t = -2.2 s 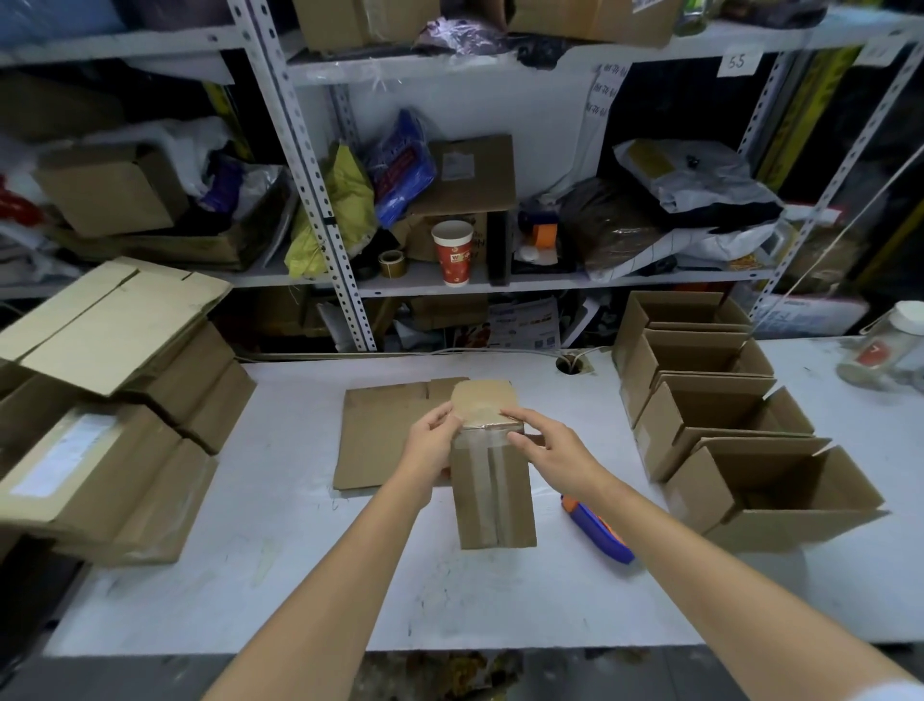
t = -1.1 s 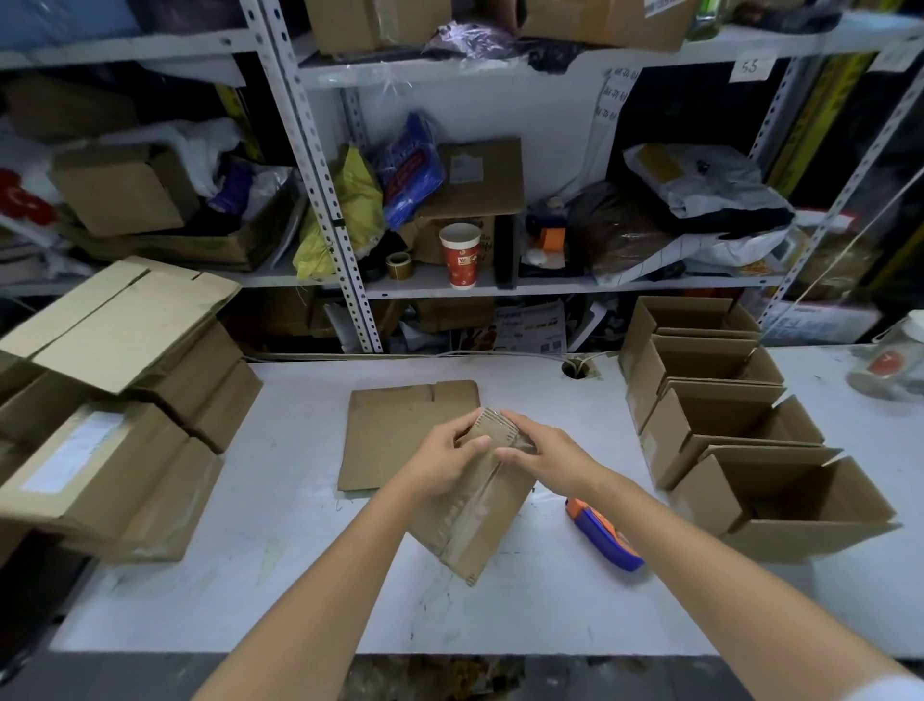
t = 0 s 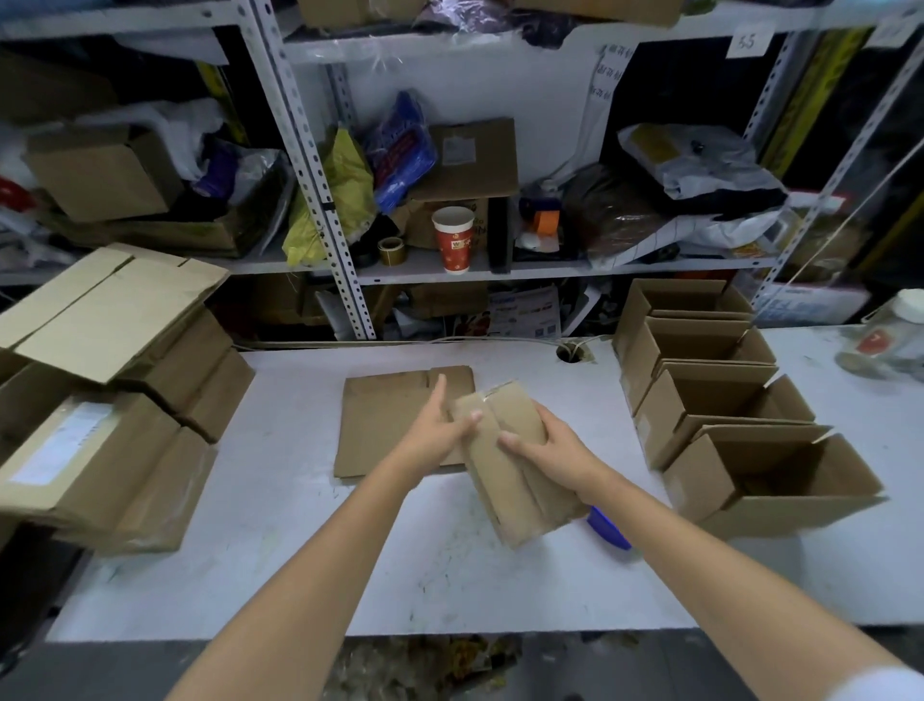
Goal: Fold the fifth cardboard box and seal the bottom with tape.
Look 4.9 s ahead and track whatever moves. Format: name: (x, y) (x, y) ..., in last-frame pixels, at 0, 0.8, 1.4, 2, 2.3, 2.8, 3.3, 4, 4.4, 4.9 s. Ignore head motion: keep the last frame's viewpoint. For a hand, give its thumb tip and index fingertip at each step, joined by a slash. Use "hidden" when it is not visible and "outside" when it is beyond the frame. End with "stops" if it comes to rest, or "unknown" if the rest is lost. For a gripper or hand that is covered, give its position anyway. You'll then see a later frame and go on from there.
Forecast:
small brown cardboard box: (517, 463) (513, 493) (515, 497) (515, 497) (515, 497) (515, 497) (512, 492) (505, 496) (508, 489) (507, 489)
orange and blue tape dispenser: (606, 526) (593, 495) (591, 436) (559, 407) (554, 415) (597, 407) (591, 416) (612, 417) (570, 421) (566, 423)
left hand: (481, 413)/(447, 378) (497, 476)/(491, 447) (491, 430)/(460, 398) (503, 384)/(514, 392) (471, 399)/(473, 408) (460, 424)/(461, 430) (474, 420)/(473, 439) (496, 441)/(490, 434) stops
right hand: (498, 433)/(509, 401) (584, 472)/(594, 480) (598, 439)/(599, 405) (560, 407)/(541, 372) (537, 427)/(534, 389) (576, 419)/(578, 390) (569, 427)/(573, 398) (594, 430)/(588, 398) (562, 440)/(562, 405) (563, 433)/(562, 415)

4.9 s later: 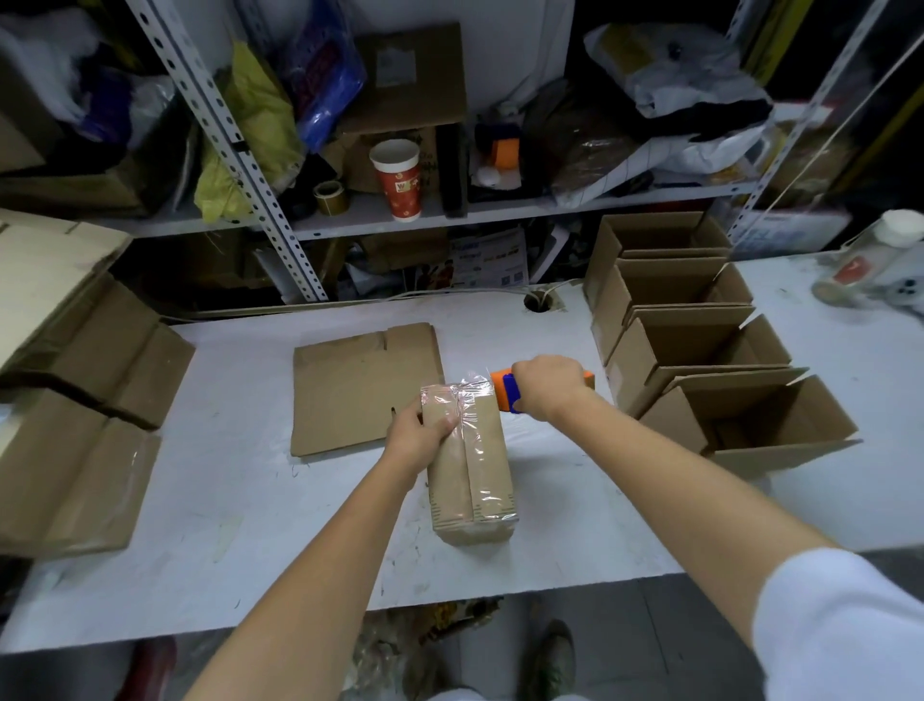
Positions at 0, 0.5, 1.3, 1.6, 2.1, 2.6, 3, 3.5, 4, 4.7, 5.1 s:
small brown cardboard box: (469, 463) (469, 460) (444, 410) (442, 413) (443, 406) (440, 400) (434, 406) (453, 403) (439, 404) (454, 361) (432, 373)
orange and blue tape dispenser: (528, 390) (559, 450) (561, 462) stops
left hand: (454, 411)/(443, 398) (453, 412)/(446, 403) (425, 349)/(402, 329) (424, 360)/(417, 337) (432, 360)/(422, 349) (443, 374)/(428, 348) (420, 364)/(401, 354) (411, 355)/(429, 354) (438, 373)/(419, 353) (397, 372)/(374, 362) (384, 383)/(370, 352)
right hand: (528, 397)/(526, 377) (558, 473)/(555, 431) (449, 357)/(460, 323) (450, 355)/(463, 338) (457, 371)/(454, 352) (469, 365)/(458, 363) (480, 362)/(475, 357) (490, 361)/(472, 374) (463, 369)/(453, 374) (494, 349)/(507, 334) (484, 360)/(487, 360)

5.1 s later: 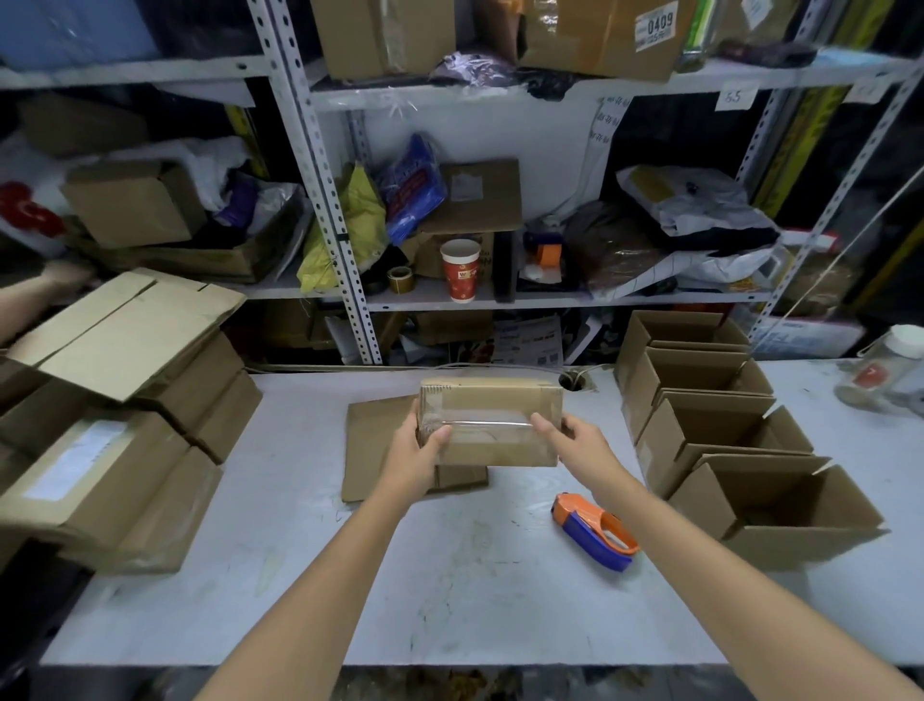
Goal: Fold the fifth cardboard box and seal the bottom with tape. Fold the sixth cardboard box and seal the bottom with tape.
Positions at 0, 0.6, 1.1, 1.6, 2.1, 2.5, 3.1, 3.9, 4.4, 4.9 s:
small brown cardboard box: (489, 422) (511, 411) (495, 433) (522, 420) (557, 382) (566, 377) stops
small brown cardboard box: (390, 445) (390, 445) (390, 445) (390, 445) (390, 445) (390, 445) (390, 445) (390, 445) (408, 441) (402, 429)
left hand: (448, 427)/(437, 401) (455, 395)/(431, 387) (457, 437)/(432, 396) (471, 399)/(457, 379) (530, 363)/(506, 344) (544, 359)/(520, 341) (537, 365)/(521, 357) (351, 525)/(352, 518) (358, 455)/(336, 457) (361, 438)/(355, 430)
right hand: (535, 414)/(535, 418) (553, 418)/(554, 422) (537, 402)/(550, 400) (561, 403)/(564, 398) (587, 356)/(603, 349) (595, 355)/(618, 345) (615, 367)/(630, 362) (449, 515)/(462, 510) (434, 443)/(464, 429) (412, 435)/(434, 428)

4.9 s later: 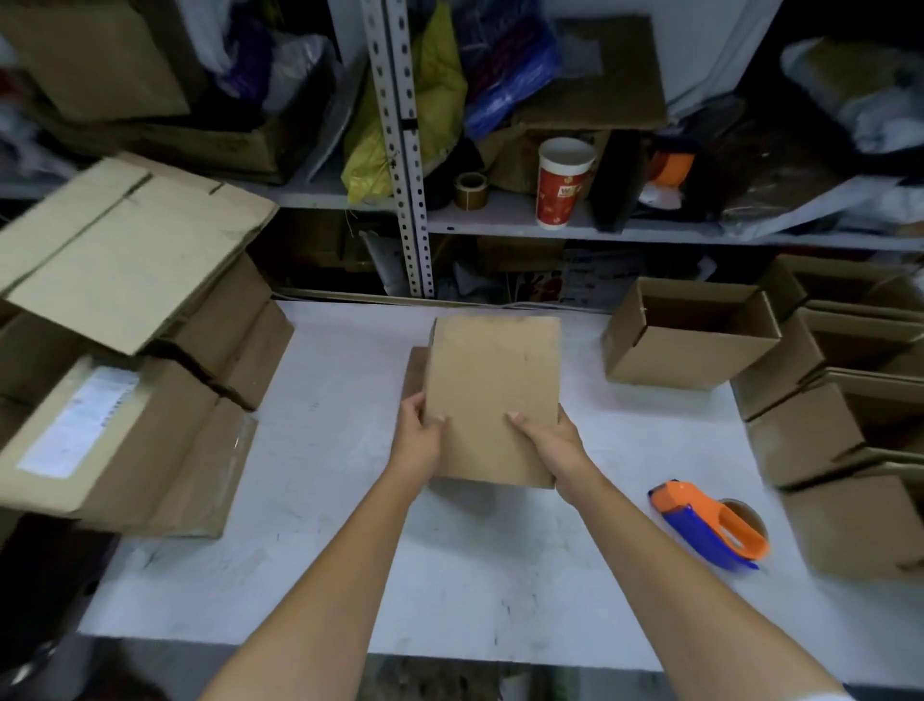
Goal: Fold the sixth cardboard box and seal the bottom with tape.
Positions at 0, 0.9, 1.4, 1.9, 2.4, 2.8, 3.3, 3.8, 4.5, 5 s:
small brown cardboard box: (492, 400) (626, 552) (635, 550) (627, 547) (626, 530) (626, 527) (653, 518) (653, 528) (671, 545) (671, 545)
orange and blue tape dispenser: (709, 525) (709, 525) (709, 525) (709, 525) (709, 525) (706, 511) (807, 426) (709, 483) (691, 497) (664, 499)
left hand: (441, 409)/(428, 394) (576, 544)/(568, 506) (595, 483)/(535, 466) (574, 519)/(556, 487) (573, 495)/(551, 470) (569, 499)/(547, 473) (597, 488)/(580, 461) (596, 480)/(577, 460) (624, 477)/(619, 473) (579, 475)/(577, 477)
right hand: (508, 411)/(527, 397) (662, 586)/(681, 525) (672, 560)/(709, 490) (684, 536)/(706, 485) (696, 495)/(681, 475) (701, 524)/(713, 510) (821, 424)/(817, 399) (716, 490)/(692, 463) (695, 514)/(662, 467) (651, 519)/(637, 472)

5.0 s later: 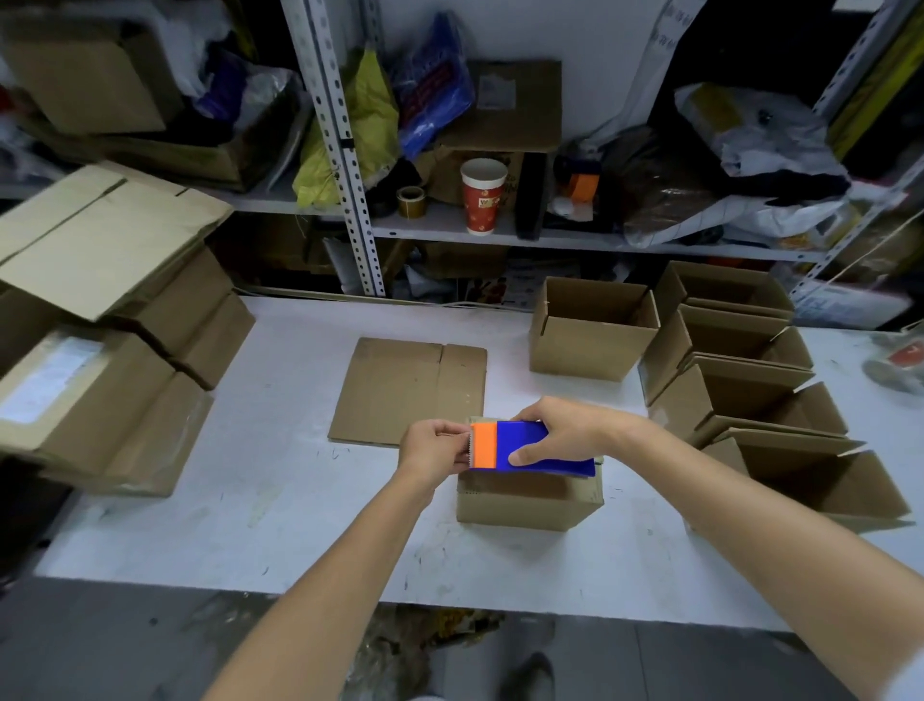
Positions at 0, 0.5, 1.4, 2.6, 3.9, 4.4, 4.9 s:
orange and blue tape dispenser: (530, 448) (515, 446) (515, 446) (579, 453) (698, 481) (671, 485) (665, 502)
left hand: (465, 430)/(465, 433) (435, 438)/(434, 435) (473, 442)/(471, 441) (481, 445)/(475, 437) (500, 443)/(481, 441) (503, 441)/(486, 440) (550, 461)/(536, 418)
right hand: (506, 457)/(510, 426) (490, 455)/(502, 428) (488, 453)/(501, 425) (547, 462)/(559, 429) (669, 489)/(680, 459) (636, 487)/(645, 457) (632, 493)/(654, 472)

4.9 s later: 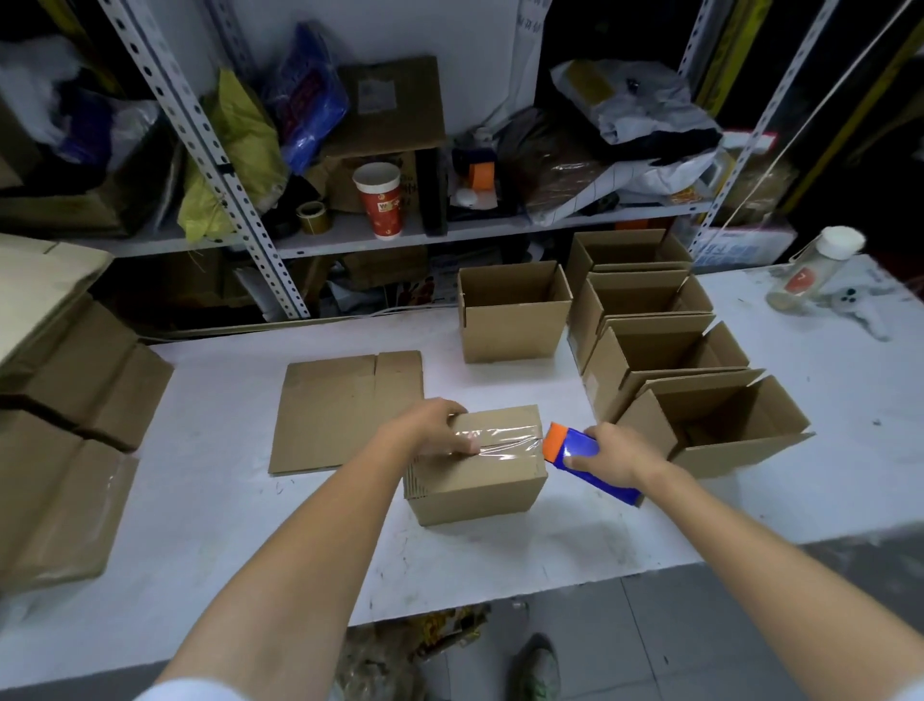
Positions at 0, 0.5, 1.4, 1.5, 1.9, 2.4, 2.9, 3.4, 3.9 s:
small brown cardboard box: (475, 465) (480, 477) (485, 477) (485, 477) (485, 477) (482, 471) (479, 471) (476, 471) (454, 413)
orange and blue tape dispenser: (592, 464) (575, 437) (527, 413) (576, 399) (588, 387) (563, 400) (554, 436) (569, 461) (587, 488)
left hand: (480, 449)/(465, 409) (456, 467)/(445, 443) (449, 390)/(450, 394) (414, 391)/(417, 392) (418, 391)/(423, 390) (436, 392)/(436, 408) (455, 404)/(458, 405) (461, 412)/(460, 419) (440, 357)/(432, 345)
right hand: (565, 462)/(584, 437) (554, 430)/(570, 402) (506, 421)/(503, 378) (546, 410)/(549, 373) (567, 402)/(575, 370) (540, 412)/(551, 385) (549, 444)/(560, 428) (550, 424)/(563, 406) (462, 386)/(474, 347)

